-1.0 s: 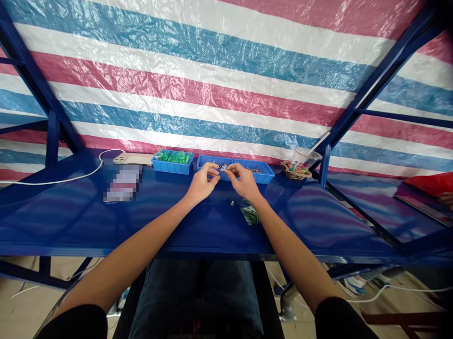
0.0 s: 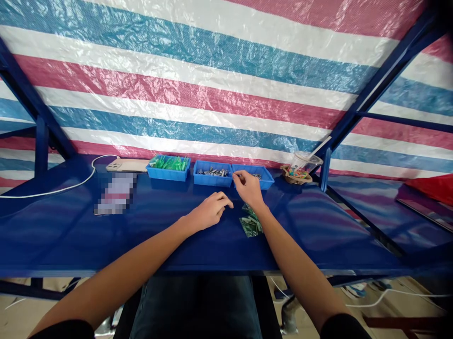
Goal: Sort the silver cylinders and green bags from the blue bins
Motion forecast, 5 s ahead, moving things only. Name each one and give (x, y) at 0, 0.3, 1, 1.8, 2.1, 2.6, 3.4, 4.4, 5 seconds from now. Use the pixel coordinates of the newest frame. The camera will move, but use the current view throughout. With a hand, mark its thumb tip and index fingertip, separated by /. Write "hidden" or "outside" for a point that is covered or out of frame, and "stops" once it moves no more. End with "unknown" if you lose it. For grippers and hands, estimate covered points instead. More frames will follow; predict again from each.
small filled green bag: (251, 227) (251, 227) (251, 227) (251, 227) (251, 227) (251, 227) (256, 226) (228, 136) (227, 138)
small silver cylinder: (234, 174) (223, 156) (225, 129) hidden hidden hidden hidden hidden hidden
left hand: (223, 208)/(233, 210) (215, 158)/(225, 146) (224, 130)/(226, 131) (220, 168)/(222, 172) (221, 171)/(222, 176) (234, 159)/(236, 163) (253, 230)/(260, 216) (219, 130)/(224, 133) (214, 128)/(228, 128)
right hand: (234, 176)/(232, 178) (224, 154)/(223, 166) (227, 131)/(227, 129) (253, 145)/(253, 137) (253, 142)/(252, 133) (261, 136)/(260, 132) (258, 137)/(255, 133) (232, 126)/(230, 127) (236, 119)/(221, 132)

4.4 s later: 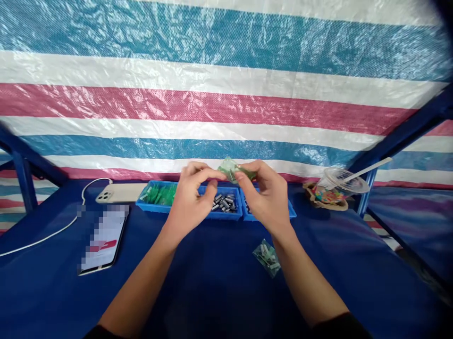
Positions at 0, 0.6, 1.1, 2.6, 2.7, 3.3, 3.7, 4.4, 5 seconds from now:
small filled green bag: (232, 170) (229, 180) (208, 189) hidden hidden hidden hidden hidden hidden
small filled green bag: (268, 257) (268, 257) (268, 257) (266, 251) (262, 247) (278, 251) (262, 290) (202, 292) (197, 303)
left hand: (217, 179)/(225, 180) (208, 184)/(231, 185) (163, 199)/(149, 189) (196, 226)/(199, 217) (212, 242)/(217, 237) (208, 276)/(215, 272) outside/(202, 332) (193, 306)/(195, 301) (183, 318)/(193, 319)
right hand: (237, 174)/(233, 174) (242, 175)/(220, 185) (211, 193)/(204, 190) (257, 252)/(261, 239) (261, 256)/(261, 240) (272, 267)/(275, 255) (266, 316)/(265, 295) (217, 325)/(202, 329) (212, 323)/(206, 308)

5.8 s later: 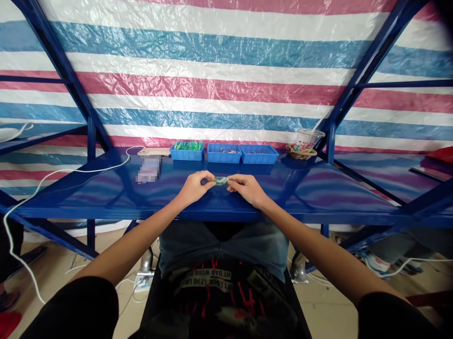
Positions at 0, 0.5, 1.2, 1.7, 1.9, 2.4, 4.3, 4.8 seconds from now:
pile of green bags: (188, 146) (188, 146) (188, 146) (188, 146) (188, 146) (188, 146) (194, 145) (197, 146)
left hand: (215, 183)/(215, 182) (212, 181)/(214, 176) (216, 185)/(214, 184) (215, 179)/(215, 175) (216, 182)/(215, 171) (214, 184)/(219, 183) (198, 139)/(187, 141) (201, 140)/(186, 135)
right hand: (227, 182)/(222, 181) (226, 183)/(220, 182) (226, 182)/(225, 175) (226, 182)/(224, 182) (226, 183)/(224, 170) (229, 179)/(223, 182) (215, 190)/(214, 186) (215, 190)/(213, 187)

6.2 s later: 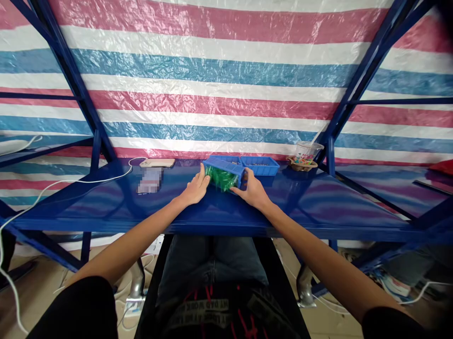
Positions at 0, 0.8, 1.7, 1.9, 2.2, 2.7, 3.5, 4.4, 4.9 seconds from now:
blue plastic bin: (223, 172) (212, 184) (212, 191) (211, 190) (211, 192) (210, 191) (211, 195) (212, 193) (202, 164)
pile of green bags: (222, 179) hidden hidden hidden hidden hidden hidden hidden (211, 190)
left hand: (207, 175)/(202, 164) (201, 197)/(201, 194) (198, 201)/(194, 190) (198, 199)/(194, 188) (197, 202)/(193, 190) (197, 203)/(192, 190) (209, 184)/(210, 188) (210, 185)/(209, 184) (192, 160)/(193, 157)
right hand: (230, 188)/(240, 167) (236, 197)/(226, 182) (225, 200)/(226, 188) (227, 196)/(228, 187) (226, 200)/(229, 189) (225, 201)/(230, 191) (225, 201)/(230, 191) (227, 199)/(228, 186) (226, 196)/(231, 175)

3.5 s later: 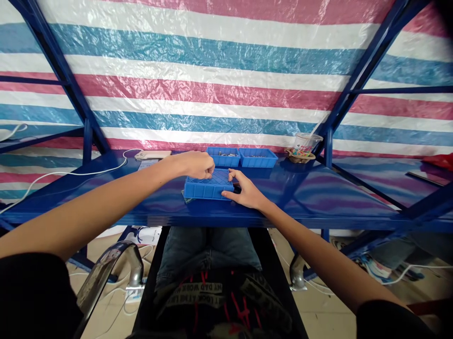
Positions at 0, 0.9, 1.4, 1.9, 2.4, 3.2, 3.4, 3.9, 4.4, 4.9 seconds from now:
blue plastic bin: (209, 186) (211, 185) (200, 155) (177, 145) (189, 110) (174, 157) stops
blue plastic bin: (224, 157) (224, 157) (224, 157) (224, 157) (224, 157) (218, 155) (220, 156) (217, 145) (214, 151) (211, 159)
pile of silver cylinders: (226, 154) (226, 154) (226, 154) (226, 154) (225, 154) (222, 154) (221, 154) (217, 146) (215, 156) (211, 162)
left hand: (207, 176)/(208, 180) (207, 177)/(206, 176) (190, 151)/(190, 148) (177, 148)/(177, 155) (200, 161)/(199, 162) (198, 165)/(201, 164) (197, 161)/(200, 161) (199, 151)/(200, 148) (204, 148)/(199, 143) (201, 157)/(204, 148)
right hand: (223, 193)/(228, 183) (225, 190)/(226, 177) (224, 188)/(229, 166) (184, 170)/(190, 154) (193, 129)/(192, 130) (213, 154)/(214, 149) (228, 163)/(229, 157) (228, 154)/(226, 152) (229, 161)/(225, 161) (223, 165)/(224, 154)

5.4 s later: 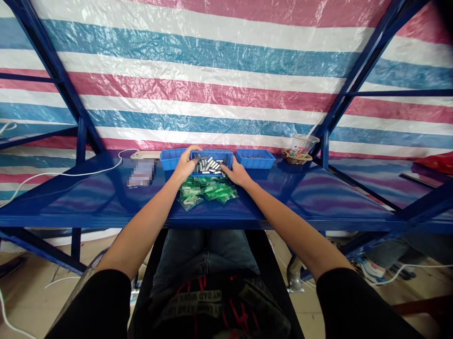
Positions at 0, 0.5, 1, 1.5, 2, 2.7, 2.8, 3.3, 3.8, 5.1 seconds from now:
blue plastic bin: (211, 162) (210, 161) (209, 159) (210, 156) (211, 156) (213, 156) (213, 155) (215, 154) (217, 147) (214, 156)
pile of silver cylinders: (210, 166) (209, 167) (207, 171) (208, 174) (213, 176) stops
left hand: (198, 161)/(203, 151) (197, 160)/(202, 151) (194, 161)/(199, 152) (196, 158)/(200, 154) (194, 160)/(199, 156) (197, 163)/(200, 149) (197, 163)/(200, 151) (199, 161)/(200, 149) (201, 152)/(188, 138) (206, 166)/(206, 168)
right hand: (221, 166)/(226, 154) (224, 163)/(231, 147) (222, 164)/(229, 146) (223, 163)/(227, 148) (223, 165)/(227, 147) (226, 164)/(227, 152) (227, 164)/(228, 152) (230, 159)/(230, 145) (229, 154)/(232, 140) (219, 159)/(219, 154)

